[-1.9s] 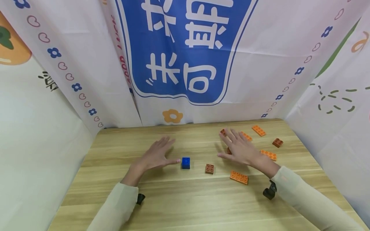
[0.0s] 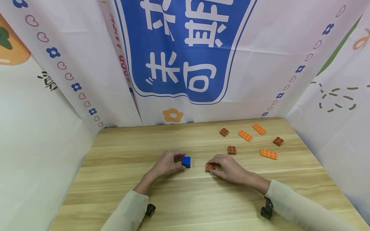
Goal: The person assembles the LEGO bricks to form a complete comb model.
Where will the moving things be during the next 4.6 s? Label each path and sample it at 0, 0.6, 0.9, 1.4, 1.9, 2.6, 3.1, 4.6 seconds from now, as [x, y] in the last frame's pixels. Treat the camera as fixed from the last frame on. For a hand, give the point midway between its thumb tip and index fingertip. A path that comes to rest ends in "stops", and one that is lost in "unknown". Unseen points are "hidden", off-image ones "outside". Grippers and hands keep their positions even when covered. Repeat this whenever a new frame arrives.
brown 2x2 brick: [210, 167] [207, 164] [204, 162] [199, 158] [194, 157] [190, 157] [187, 158] [187, 158]
right hand: [204, 167] [201, 164] [199, 162] [194, 158] [189, 157] [186, 157] [183, 158] [183, 158]

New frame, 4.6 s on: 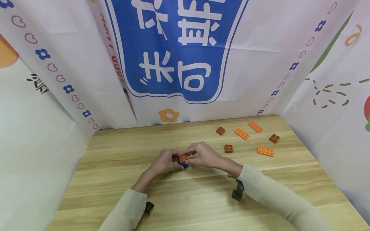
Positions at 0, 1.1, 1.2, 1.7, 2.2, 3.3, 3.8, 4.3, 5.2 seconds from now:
orange 2x4 plate: hidden [237, 176] [237, 176] [237, 176] [237, 176] [236, 173] [233, 170] [227, 166] [213, 159]
right hand: [179, 158] [205, 163] [207, 163] [218, 166] [225, 171] [227, 174] [224, 170] [218, 167] [205, 160]

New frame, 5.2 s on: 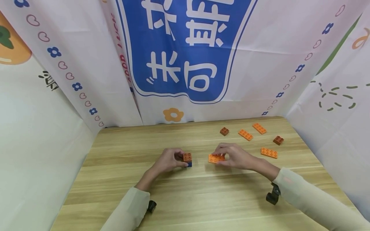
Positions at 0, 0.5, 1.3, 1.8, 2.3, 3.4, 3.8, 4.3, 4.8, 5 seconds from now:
orange 2x4 plate: [217, 158] [210, 156] [199, 154] [194, 154] stops
right hand: [209, 160] [202, 157] [192, 155] [187, 155] [184, 156] [184, 156] [184, 155] [186, 156] [197, 154] [202, 154]

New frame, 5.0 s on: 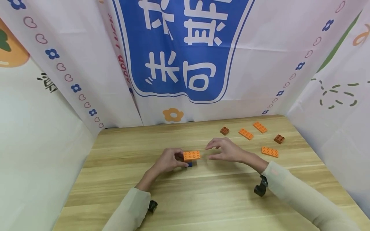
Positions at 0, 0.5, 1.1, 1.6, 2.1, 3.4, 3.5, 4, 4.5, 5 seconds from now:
brown 2x2 brick: [233, 148] [233, 148] [233, 148] [233, 148] [232, 149] [232, 148] [231, 148] [228, 148] [223, 149] [217, 151]
right hand: [202, 154] [214, 151] [223, 149] [226, 148] [228, 148] [227, 148] [226, 148] [223, 149] [218, 150] [213, 152]

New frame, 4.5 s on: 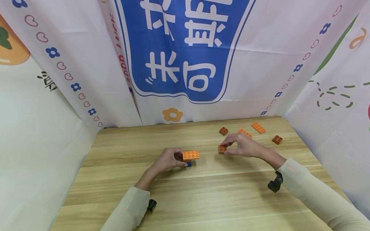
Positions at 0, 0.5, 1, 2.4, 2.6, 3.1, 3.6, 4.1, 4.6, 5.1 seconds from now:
brown 2x2 brick: [223, 149] [217, 150] [209, 151] [190, 152] [189, 152] stops
right hand: [218, 150] [212, 151] [205, 152] [186, 153] [184, 153] stops

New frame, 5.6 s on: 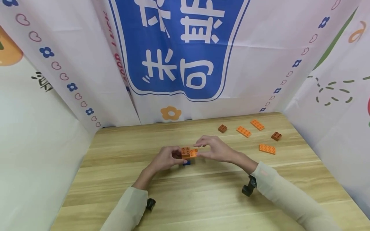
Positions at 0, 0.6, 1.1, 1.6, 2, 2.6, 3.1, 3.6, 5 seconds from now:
right hand: [190, 151] [207, 152] [225, 151] [239, 150] [247, 149] [256, 149] [258, 150] [258, 150] [251, 149]

